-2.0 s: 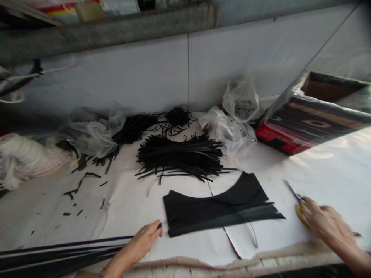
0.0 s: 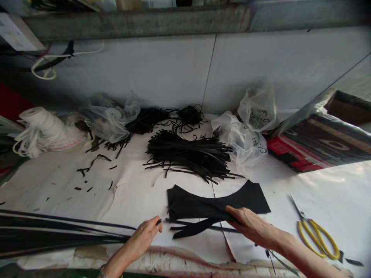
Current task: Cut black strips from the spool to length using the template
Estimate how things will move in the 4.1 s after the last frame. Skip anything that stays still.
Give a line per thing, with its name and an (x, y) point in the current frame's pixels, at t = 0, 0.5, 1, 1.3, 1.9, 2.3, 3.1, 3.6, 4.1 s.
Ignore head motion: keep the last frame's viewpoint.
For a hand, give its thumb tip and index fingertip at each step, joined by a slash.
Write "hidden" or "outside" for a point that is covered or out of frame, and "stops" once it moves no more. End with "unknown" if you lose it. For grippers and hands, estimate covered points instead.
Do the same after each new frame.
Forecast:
long uncut black strips: (75, 232) (73, 232) (59, 235) (52, 236) (58, 229) (37, 231) (45, 236) (61, 238) (63, 241)
bunch of cut black strips: (226, 219) (221, 228) (204, 202) (175, 145) (181, 147) hidden hidden hidden hidden
right hand: (229, 216)/(227, 216) (237, 229)/(226, 227) (211, 207)/(206, 202) (178, 148)/(181, 147) (190, 146)/(185, 142) (159, 187)/(163, 196) (145, 218)/(152, 225) unknown

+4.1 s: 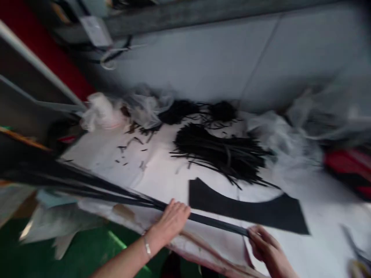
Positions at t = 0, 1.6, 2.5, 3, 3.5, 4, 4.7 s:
long uncut black strips: (119, 195) (196, 218) (138, 189) (135, 188) (134, 188) (154, 203) (204, 211)
left hand: (186, 218)/(192, 215) (190, 220)/(190, 215) (196, 218)/(192, 221) (198, 209)/(191, 215) (193, 215)/(190, 216) (193, 211)/(188, 214) (199, 213)/(189, 214)

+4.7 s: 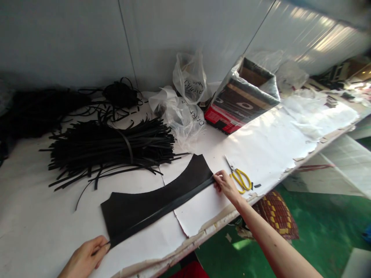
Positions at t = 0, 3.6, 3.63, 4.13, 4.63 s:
yellow-handled scissors: (238, 177) outside outside outside (216, 205)
long uncut black strips: (116, 239) outside outside outside outside
left hand: (114, 243)/(103, 256) (88, 262)/(85, 267) (88, 262)/(85, 267) (91, 260)/(87, 266) (82, 271)/(87, 265)
right hand: (214, 175)/(215, 177) outside outside outside (226, 195)/(231, 185)

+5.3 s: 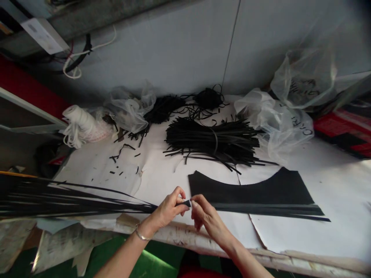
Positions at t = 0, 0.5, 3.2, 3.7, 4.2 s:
yellow-handled scissors: (364, 226) outside stops
long uncut black strips: (101, 204) (104, 207) (122, 205) (122, 204) (129, 203)
left hand: (187, 207)/(184, 200) (187, 214)/(185, 204) (195, 215)/(192, 222) (191, 211)/(188, 216) (193, 211)/(189, 217)
right hand: (193, 202)/(191, 205) (184, 202)/(187, 210) unknown

